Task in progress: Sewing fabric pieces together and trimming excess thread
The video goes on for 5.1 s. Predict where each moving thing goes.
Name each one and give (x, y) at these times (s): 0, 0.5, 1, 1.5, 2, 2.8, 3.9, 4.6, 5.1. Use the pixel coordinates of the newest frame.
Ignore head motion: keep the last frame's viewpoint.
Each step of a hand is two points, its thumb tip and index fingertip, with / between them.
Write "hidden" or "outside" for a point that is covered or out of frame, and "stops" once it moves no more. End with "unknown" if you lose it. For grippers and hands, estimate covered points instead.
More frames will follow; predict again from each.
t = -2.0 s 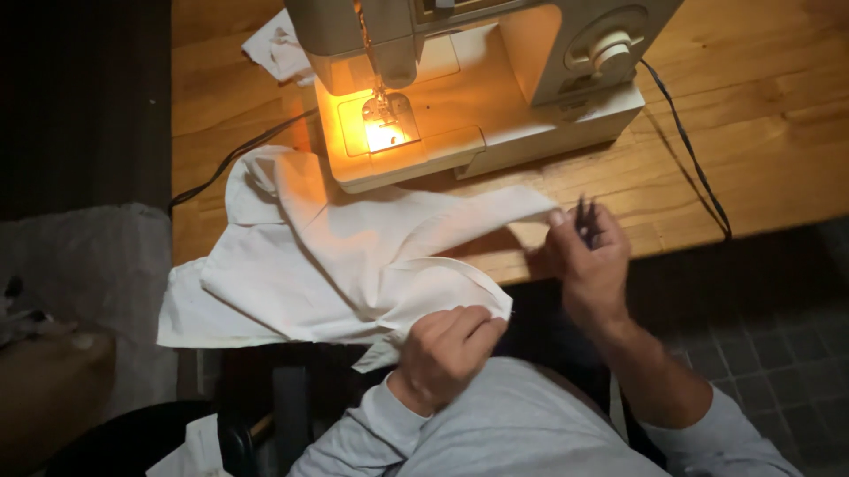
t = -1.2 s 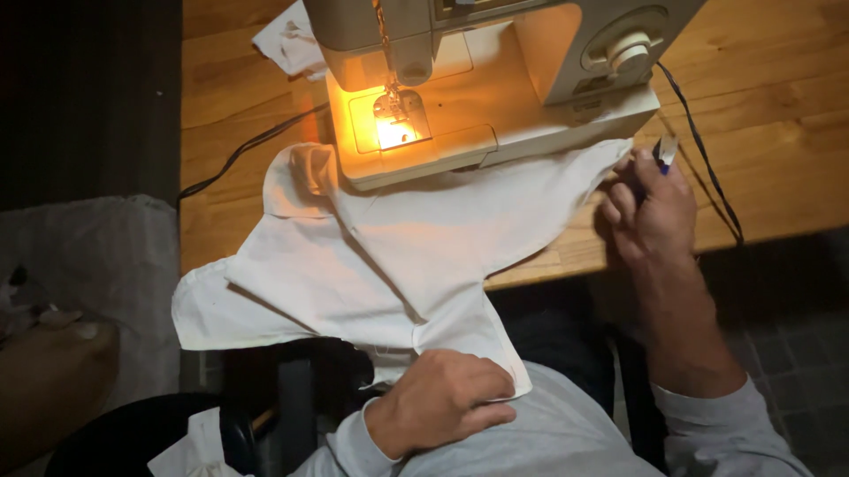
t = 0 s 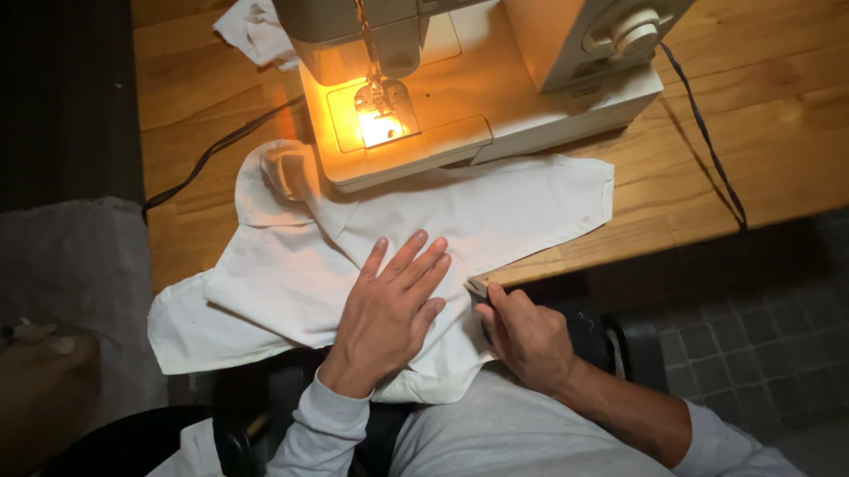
white fabric garment: (358, 254) (353, 255) (355, 255) (356, 256) (379, 270) (431, 186) (434, 192) (452, 213) (410, 239)
blue thread snips: (482, 294) (475, 294) (479, 294) (480, 286) (561, 174) (675, 66) (745, 131) (752, 145) (752, 145)
left hand: (442, 300)/(450, 260) (442, 300)/(450, 260) (443, 301)/(450, 261) (448, 303)/(449, 259) (265, 257)/(246, 251) (258, 103)/(247, 113) (362, 328)/(373, 323) (425, 296)/(430, 236) (343, 266)/(352, 249)
right hand: (481, 312)/(491, 288) (476, 310)/(484, 289) (481, 313)/(487, 289) (478, 297)/(484, 286) (557, 192)/(561, 174) (667, 78)/(668, 73) (730, 122)/(774, 98) (485, 235)/(489, 247) (530, 190)/(527, 201)

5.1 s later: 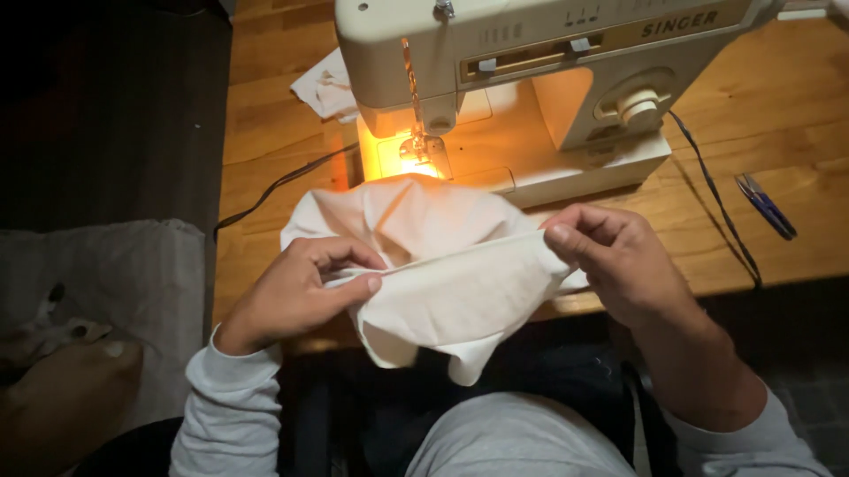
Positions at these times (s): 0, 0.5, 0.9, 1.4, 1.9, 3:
white fabric garment: (438, 265) (445, 280) (426, 285) (339, 279) (351, 270) (376, 239)
left hand: (379, 283)/(388, 270) (373, 274)/(383, 253) (329, 244)/(349, 246) (243, 269)/(252, 272) (356, 154)/(356, 150) (383, 152)/(352, 87)
right hand: (546, 230)/(544, 240) (550, 225)/(547, 237) (522, 243)/(518, 233) (454, 283)/(454, 281) (451, 255)/(452, 260) (458, 127)/(455, 127)

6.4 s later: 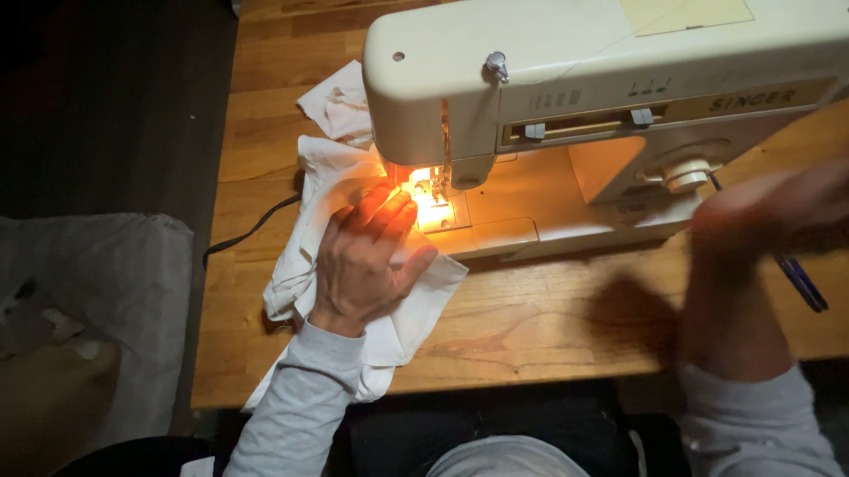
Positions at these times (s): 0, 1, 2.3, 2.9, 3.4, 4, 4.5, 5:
white fabric garment: (378, 311) (366, 317) (380, 297) (374, 294) (367, 293) (360, 280) (374, 291) (402, 306)
left hand: (436, 248)/(414, 211) (407, 238)/(401, 197) (416, 192)/(394, 169) (392, 174)/(381, 169) (379, 171)/(380, 183) (370, 161)/(360, 166) (413, 126)/(420, 120) (428, 218)/(400, 198)
right hand: outside/(836, 180) (409, 232)/(426, 195) (479, 233)/(462, 229) (500, 203)/(490, 200) (457, 255)/(423, 245) (456, 271)/(431, 259) (459, 297)/(446, 291) (475, 314)/(453, 284)

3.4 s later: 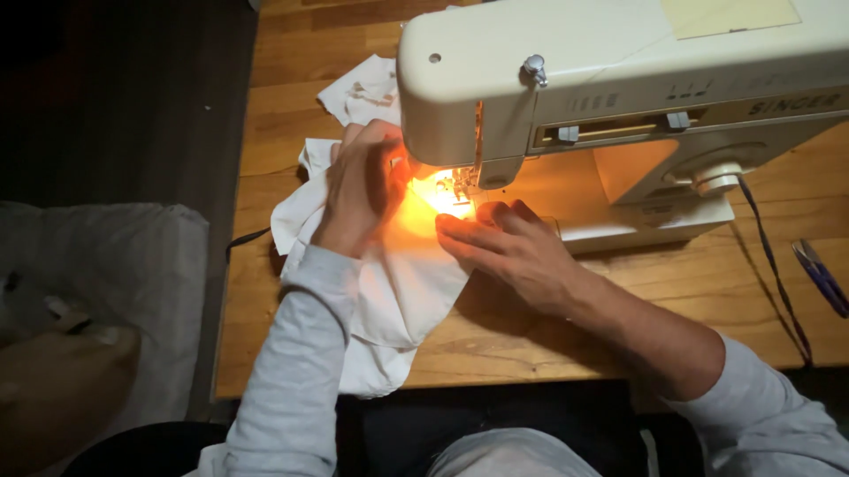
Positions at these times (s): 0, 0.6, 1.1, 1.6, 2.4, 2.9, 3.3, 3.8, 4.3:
white fabric garment: (391, 285) (384, 272) (400, 282) (428, 299) (405, 288) (401, 285) stops
left hand: (404, 163)/(404, 176) (395, 153)/(384, 158) (439, 119)/(445, 113) (453, 212)/(425, 191) (464, 224)/(438, 186) (475, 234)/(447, 159) (471, 226)/(445, 151) (468, 228)/(443, 153) (466, 231)/(444, 151)
right hand: (482, 249)/(447, 238) (481, 265)/(456, 253) (486, 290)/(473, 285) (502, 308)/(479, 278) (515, 303)/(475, 280) (518, 155)/(509, 145) (507, 166)/(501, 162) (534, 198)/(530, 198) (511, 190)/(510, 195)

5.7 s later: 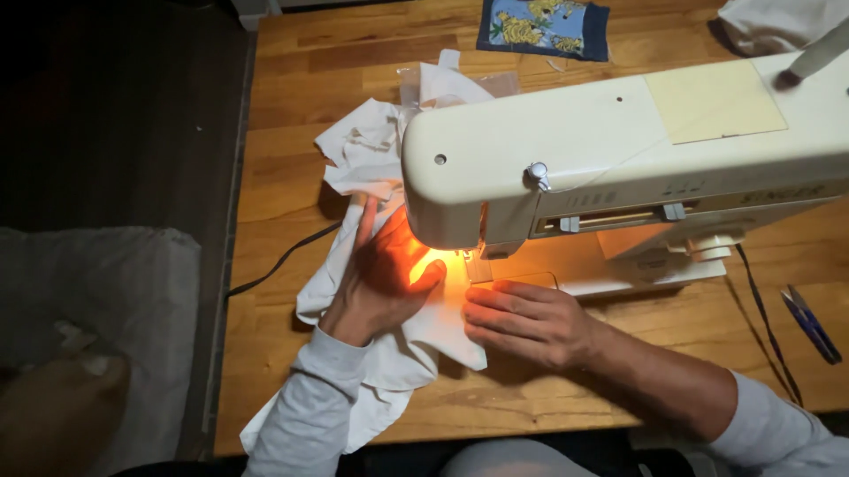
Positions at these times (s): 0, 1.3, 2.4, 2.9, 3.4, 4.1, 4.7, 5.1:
white fabric garment: (398, 342) (393, 339) (392, 328) (379, 323) (378, 323) (371, 316) stops
left hand: (439, 261)/(445, 225) (436, 256)/(447, 217) (433, 252)/(442, 207) (428, 243)/(438, 198) (425, 247)/(443, 196) (418, 256)/(435, 195) (431, 256)/(438, 189) (437, 266)/(439, 200)
right hand: (478, 342)/(465, 332) (473, 327)/(465, 324) (477, 326)/(463, 315) (478, 322)/(456, 307) (476, 313)/(455, 292) (480, 320)/(458, 307) (471, 313)/(454, 285) (461, 313)/(458, 289)

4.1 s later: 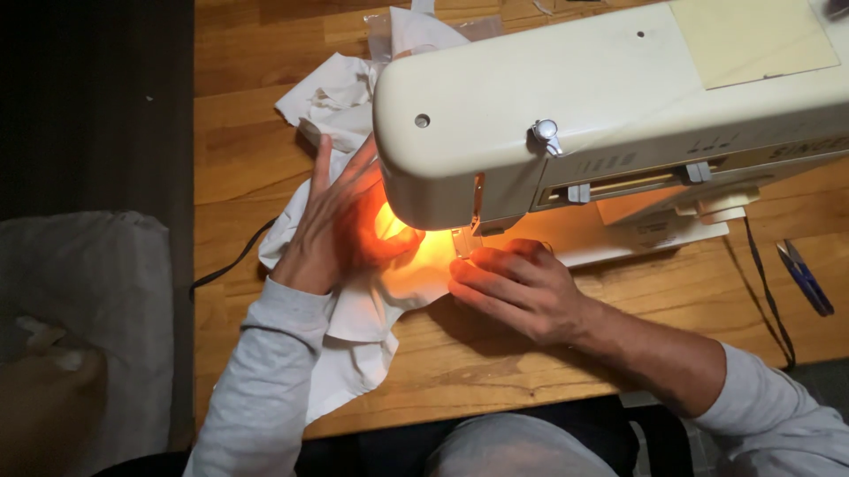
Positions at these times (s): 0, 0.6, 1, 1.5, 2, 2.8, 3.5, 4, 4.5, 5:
white fabric garment: (356, 302) (356, 302) (356, 301) (353, 294) (353, 295) (354, 287) (366, 293) (342, 304) (344, 301) (338, 307)
blue thread snips: (804, 277) (804, 277) (804, 277) (804, 277) (804, 277) (804, 277) (804, 277) (804, 277) (788, 264) (777, 256)
left hand: (404, 232)/(419, 161) (418, 232)/(422, 155) (426, 242)/(424, 167) (434, 241)/(427, 143) (427, 237)/(430, 141) (401, 175)/(408, 123) (394, 138)/(418, 117) (424, 208)/(387, 211) (416, 222)/(392, 218) (395, 234)/(381, 244)
right hand: (477, 300)/(451, 286) (467, 294)/(446, 264) (455, 293)/(450, 267) (458, 299)/(453, 273) (466, 297)/(463, 274) (473, 302)/(475, 285) (515, 305)/(509, 290) outside outside (768, 280)/(779, 246)

